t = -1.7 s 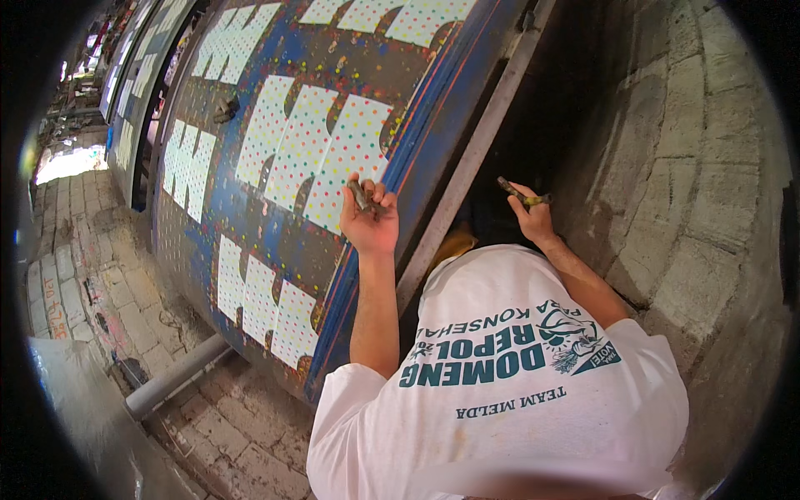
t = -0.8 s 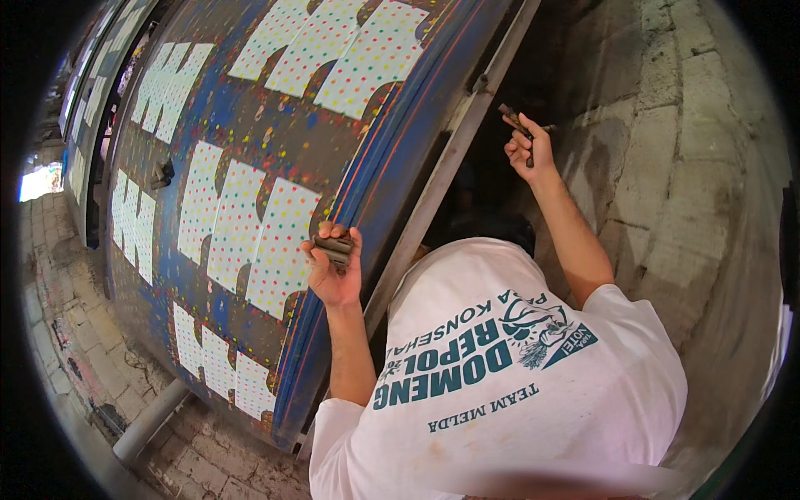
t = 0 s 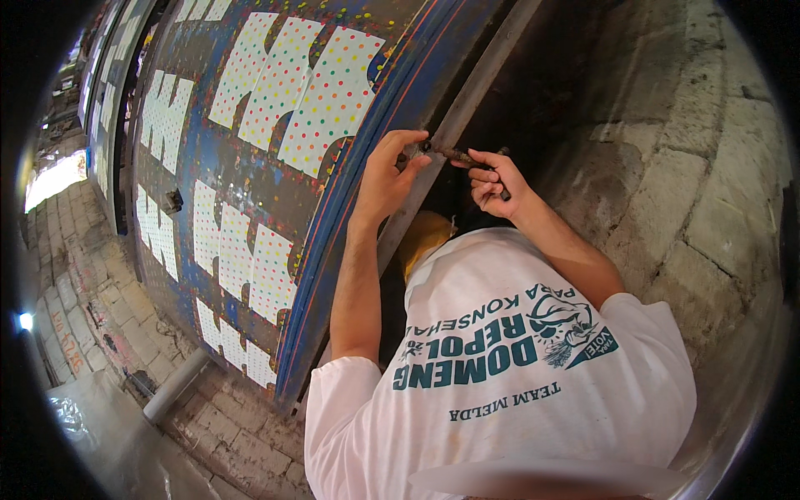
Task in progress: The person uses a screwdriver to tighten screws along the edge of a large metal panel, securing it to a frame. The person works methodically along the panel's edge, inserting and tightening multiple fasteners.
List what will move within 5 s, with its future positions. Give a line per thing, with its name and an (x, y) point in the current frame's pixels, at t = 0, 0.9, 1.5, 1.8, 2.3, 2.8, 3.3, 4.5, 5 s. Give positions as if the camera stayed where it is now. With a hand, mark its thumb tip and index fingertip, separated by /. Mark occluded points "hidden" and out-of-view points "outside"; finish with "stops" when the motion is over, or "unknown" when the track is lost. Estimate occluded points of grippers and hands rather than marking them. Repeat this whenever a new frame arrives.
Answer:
T-handle socket wrench: (475, 164) (498, 182) (544, 111) (576, 48) (578, 7) (567, 7) (571, 2) outside outside
bunch of dark metal stopper clamps: (405, 157) (402, 142) (364, 160) (373, 121) outside outside outside (298, 4) (258, 14)
left hand: (428, 156)/(422, 128) (396, 154)/(408, 131) (339, 143)/(347, 121) (353, 108)/(354, 98) outside outside outside outside (261, 1)/(249, 14)
right hand: (473, 150)/(458, 158) (486, 173)/(475, 158) (536, 98)/(531, 108) (577, 33)/(576, 51) outside/(581, 9) outside/(564, 4) (565, 4)/outside outside outside

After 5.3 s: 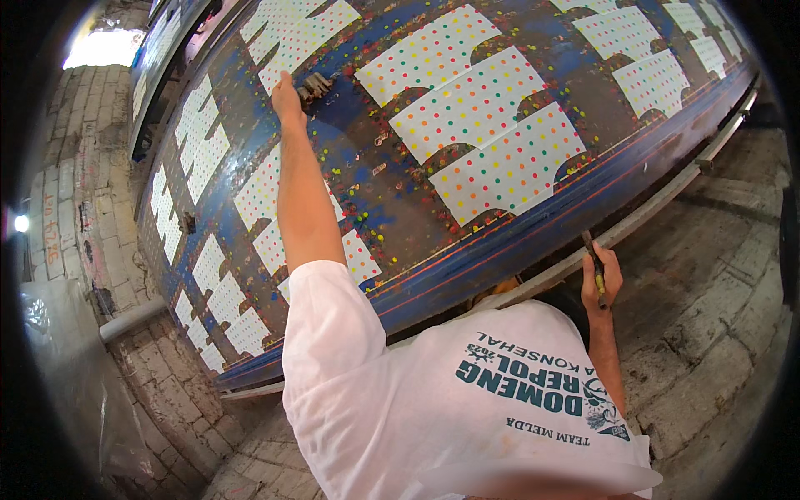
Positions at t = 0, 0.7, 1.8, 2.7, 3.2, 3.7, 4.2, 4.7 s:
T-handle socket wrench: (598, 271) (667, 240) (687, 190) (684, 192) (696, 201) (713, 191) (737, 158) (732, 140)
bunch of dark metal stopper clamps: (704, 164) (704, 164) (704, 164) (696, 165) (718, 162) (680, 128) (707, 118) (730, 103)
left hand: (282, 71)/(289, 75) (318, 117)/(314, 117) (695, 163)/(694, 153) (682, 166)/(689, 157) (708, 156)/(710, 150) (670, 108)/(669, 109) (699, 106)/(697, 109) (728, 111)/(723, 99)
right hand: (590, 256)/(595, 245) (667, 225)/(665, 222) (686, 182)/(689, 192) (681, 182)/(681, 190) (689, 195)/(697, 186) (711, 182)/(708, 183) (738, 151)/(736, 156) (732, 132)/(732, 136)

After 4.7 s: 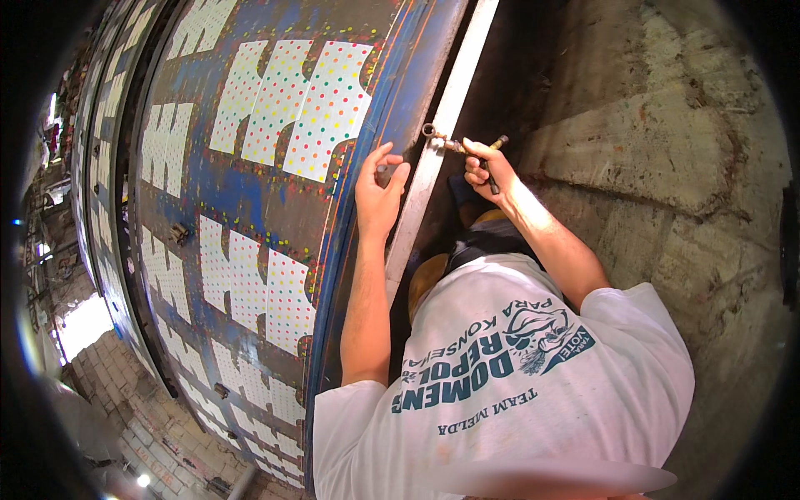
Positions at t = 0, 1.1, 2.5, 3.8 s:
T-handle socket wrench: (476, 154) (478, 156) outside (525, 3)
bunch of dark metal stopper clamps: (381, 172) (422, 142) (416, 52) outside
left hand: (404, 167)/(391, 149) (434, 144)/(432, 125) (402, 33)/(403, 41) outside
right hand: (469, 138)/(471, 147) (475, 160)/(463, 151) outside (530, 7)/(526, 3)

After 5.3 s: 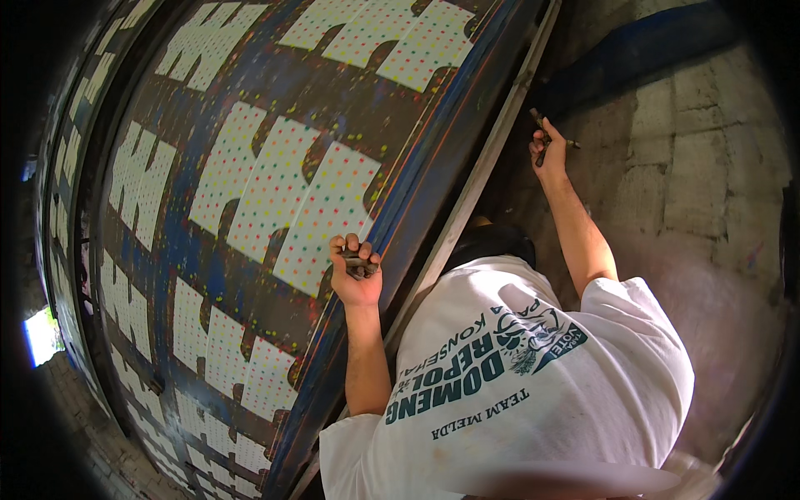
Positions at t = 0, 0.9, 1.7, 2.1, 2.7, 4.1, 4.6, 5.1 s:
T-handle socket wrench: (546, 134) (533, 115) (545, 120) (559, 104) (554, 104) (571, 43) (566, 24) (564, 23)
bunch of dark metal stopper clamps: (358, 264) (503, 85) (509, 63) (385, 73) (245, 83) (248, 62) stops
left hand: (332, 256)/(343, 250) (513, 99)/(505, 85) (522, 75)/(509, 64) (358, 62)/(358, 60) (241, 69)/(233, 79) (383, 29)/(378, 34) (542, 0)/outside (547, 2)/outside
right hand: (544, 121)/(540, 126) (524, 106)/(538, 120) (536, 120)/(536, 106) (544, 99)/(547, 87) (536, 98)/(536, 86) (562, 37)/(560, 38) (561, 17)/(565, 24) (557, 15)/(559, 21)

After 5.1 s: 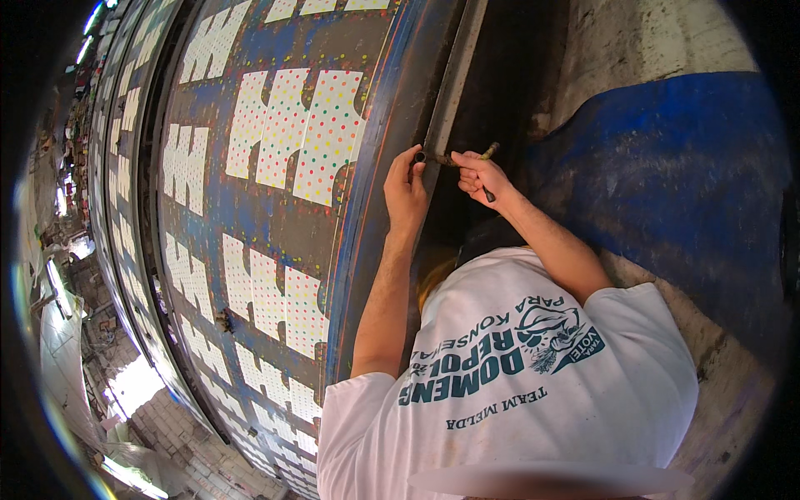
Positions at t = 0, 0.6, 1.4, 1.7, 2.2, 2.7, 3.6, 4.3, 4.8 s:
T-handle socket wrench: (471, 162) (476, 170) (523, 34) (525, 4) (515, 9) (512, 6) (519, 2) outside outside
bunch of dark metal stopper clamps: (420, 156) (425, 151) (345, 118) (382, 54) outside outside outside outside outside
left hand: (420, 162)/(419, 146) (423, 156)/(426, 143) (334, 117)/(351, 99) (359, 46)/(373, 40) outside outside outside outside outside
right hand: (456, 154)/(462, 162) (476, 168)/(462, 163) (518, 21)/(523, 31) outside/(527, 4) (504, 1)/(519, 9) outside/(511, 6) (506, 5)/outside outside outside

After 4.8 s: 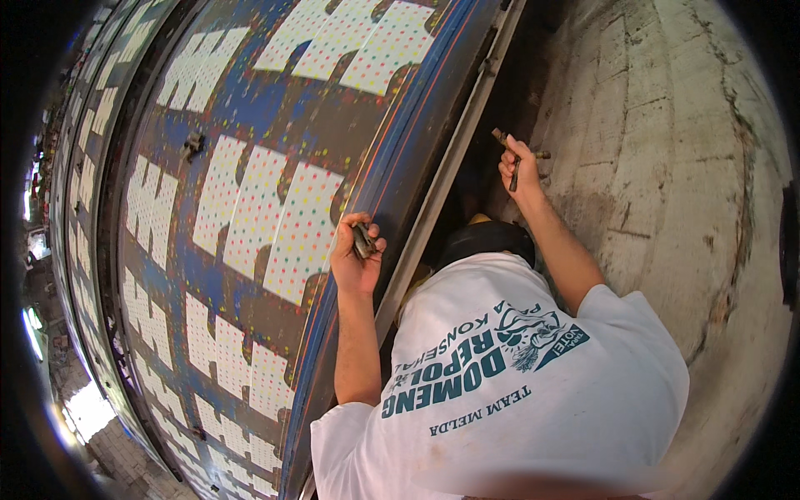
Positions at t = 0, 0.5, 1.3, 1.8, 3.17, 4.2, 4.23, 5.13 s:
T-handle socket wrench: (514, 150) (510, 100) (508, 102) (505, 107) (513, 31) outside outside outside
bunch of dark metal stopper clamps: (362, 240) (429, 107) (472, 81) (471, 76) (468, 14) outside outside outside
left hand: (339, 226)/(354, 220) (447, 99)/(437, 98) (484, 84)/(476, 73) (486, 79)/(476, 72) (472, 9)/(465, 5) outside outside outside
right hand: (510, 135)/(516, 150) (503, 90)/(513, 100) (494, 93)/(502, 104) (501, 107)/(492, 106) (518, 34)/(492, 23) outside outside outside

